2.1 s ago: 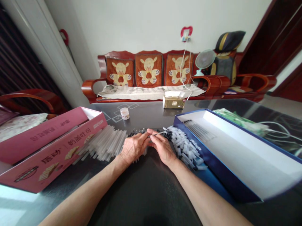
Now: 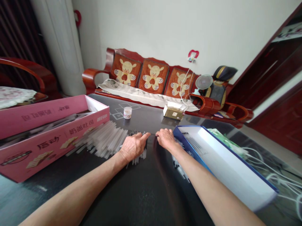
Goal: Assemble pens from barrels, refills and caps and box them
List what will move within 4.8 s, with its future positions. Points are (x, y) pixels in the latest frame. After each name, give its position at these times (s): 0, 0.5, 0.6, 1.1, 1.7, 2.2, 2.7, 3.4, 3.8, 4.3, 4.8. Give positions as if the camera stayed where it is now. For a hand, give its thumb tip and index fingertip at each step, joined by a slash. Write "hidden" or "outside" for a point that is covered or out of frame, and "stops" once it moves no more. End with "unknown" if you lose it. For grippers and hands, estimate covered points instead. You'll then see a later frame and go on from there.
translucent pen barrel: hidden hidden hidden hidden (148, 140) (149, 140) (150, 141) (150, 140) (152, 139) (145, 131) (149, 131)
left hand: (145, 140)/(149, 135) (146, 140)/(150, 133) (147, 140)/(150, 135) (150, 144)/(152, 140) (148, 141)/(146, 143) (148, 141)/(148, 141) (149, 142)/(148, 142) (149, 143)/(148, 143) (151, 141)/(153, 137) (149, 131)/(149, 128) (151, 132)/(152, 132)
right hand: (160, 136)/(156, 138) (159, 136)/(157, 133) (159, 136)/(158, 134) (156, 138)/(155, 136) (153, 140)/(153, 138) (154, 139)/(152, 139) (157, 136)/(151, 143) (153, 139)/(150, 144) (156, 137)/(152, 141) (147, 142)/(141, 148) (170, 146)/(168, 149)

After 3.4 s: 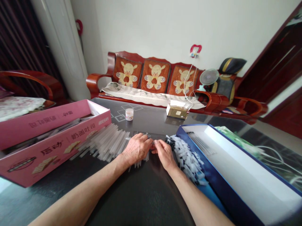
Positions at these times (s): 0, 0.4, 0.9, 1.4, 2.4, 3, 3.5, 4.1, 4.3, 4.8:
translucent pen barrel: (152, 141) (154, 140) (146, 132) (150, 132) (157, 142) (156, 144) (156, 146) (156, 145) (156, 145) (175, 137)
translucent pen cap: hidden hidden hidden hidden (169, 136) (164, 139) (160, 145) (159, 145) (159, 145) (172, 133)
left hand: (151, 144)/(150, 144) (153, 143)/(154, 138) (150, 133)/(150, 129) (152, 133)/(154, 133) (159, 143)/(161, 141) (158, 145)/(162, 142) (157, 147)/(154, 155) (152, 146)/(153, 149) (150, 147)/(153, 147) (153, 147)/(155, 147)
right hand: (155, 140)/(152, 145) (158, 138)/(154, 142) (148, 144)/(142, 151) (173, 147)/(171, 150) (168, 137)/(167, 136) (164, 139)/(163, 138) (162, 141)/(159, 143) (160, 140)/(158, 142) (160, 140)/(158, 143) (159, 145)/(159, 147)

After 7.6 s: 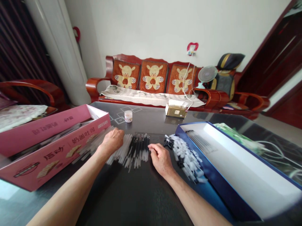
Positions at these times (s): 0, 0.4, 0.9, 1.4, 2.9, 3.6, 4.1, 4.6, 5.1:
translucent pen barrel: hidden (139, 145) (145, 144) hidden hidden hidden hidden hidden (151, 145)
thin black pen refill: hidden hidden hidden hidden hidden (156, 147) (161, 133) (157, 138) (155, 145)
left hand: (118, 137)/(121, 138) (141, 132)/(140, 129) (144, 132)/(140, 129) (147, 149)/(155, 140) (144, 139)/(146, 135) (144, 141)/(147, 135) (145, 139)/(146, 136) (146, 140)/(146, 138) (151, 148)/(153, 145)
right hand: (153, 149)/(147, 148) (154, 146)/(150, 143) (149, 152)/(148, 145) (154, 143)/(155, 142) (156, 148)/(156, 146) (155, 149)/(157, 150) (163, 139)/(161, 136) (172, 133)/(164, 137) (162, 138)/(156, 143)

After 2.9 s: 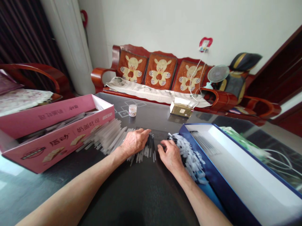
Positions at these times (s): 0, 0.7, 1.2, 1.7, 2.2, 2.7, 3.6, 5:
thin black pen refill: hidden (159, 144) (166, 131) (162, 135) (160, 142) (160, 138) hidden hidden
left hand: (148, 135)/(150, 131) (148, 137)/(151, 132) (149, 136)/(150, 132) (150, 136)/(150, 134) (155, 145)/(156, 142) (154, 142)/(157, 137) (149, 140)/(155, 135) (155, 144)/(157, 142)
right hand: (159, 145)/(159, 143) (158, 146)/(160, 147) (168, 137)/(166, 134) (178, 132)/(169, 135) (167, 136)/(161, 140) (169, 134)/(168, 135) (176, 141)/(173, 139) (159, 142)/(159, 139)

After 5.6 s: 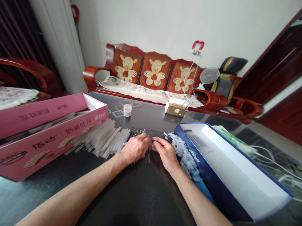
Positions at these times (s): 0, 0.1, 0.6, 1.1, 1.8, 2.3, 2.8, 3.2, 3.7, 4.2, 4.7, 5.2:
translucent pen barrel: hidden hidden (127, 142) (126, 140) (151, 140) (144, 130) (143, 125) (144, 127) (150, 134) (153, 141) stops
translucent pen cap: hidden hidden hidden hidden hidden hidden hidden (169, 154) (159, 141) (159, 140) (155, 141) (155, 141)
left hand: (151, 143)/(150, 143) (150, 143)/(150, 143) (151, 144)/(151, 145) (150, 145)/(150, 146) (152, 143)/(154, 139) (147, 129)/(148, 126) (144, 129)/(147, 128) (145, 132)/(148, 131) (150, 137)/(154, 132) (152, 143)/(158, 140) (151, 142)/(151, 149) (147, 145)/(150, 146)
right hand: (154, 142)/(153, 138) (154, 141)/(153, 138) (156, 139)/(152, 146) (155, 139)/(152, 148) (155, 140)/(152, 143) (150, 141)/(146, 147) (174, 151)/(174, 155) (173, 151)/(168, 153) (163, 142)/(159, 140) (162, 139)/(157, 136) (159, 138)/(158, 136) (157, 139)/(158, 138)

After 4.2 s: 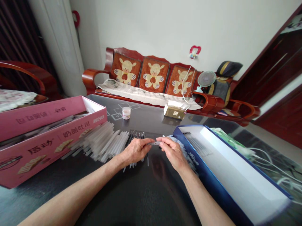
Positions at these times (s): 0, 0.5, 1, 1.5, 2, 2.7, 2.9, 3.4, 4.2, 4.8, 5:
translucent pen barrel: (152, 144) (151, 145) (151, 144) (182, 140) (207, 137) hidden hidden hidden hidden hidden hidden
translucent pen cap: (158, 143) (154, 144) (154, 144) (181, 137) (201, 132) hidden hidden hidden hidden hidden hidden
translucent pen barrel: hidden hidden hidden hidden hidden hidden hidden hidden (123, 129) (130, 137) (131, 140)
thin black pen refill: (148, 158) (148, 158) (148, 158) (148, 158) (148, 158) (148, 158) (148, 158) (148, 158) (148, 158) (152, 154) (153, 153)
left hand: (151, 147)/(157, 143) (150, 145)/(150, 152) (146, 148)/(149, 150) (148, 147)/(154, 142) (142, 137)/(149, 127) (125, 123)/(128, 120) (124, 128)/(126, 126) (126, 145)/(126, 140) (121, 137)/(126, 134) (129, 143)/(133, 136) (131, 145)/(135, 139)
right hand: (161, 142)/(156, 139) (158, 141)/(157, 139) (156, 142)/(156, 141) (154, 149)/(151, 148) (213, 142)/(209, 142) (213, 142)/(209, 141) (194, 133)/(191, 128) (164, 150)/(160, 145) (161, 151)/(156, 147) (159, 154)/(155, 146) (156, 152)/(159, 146)

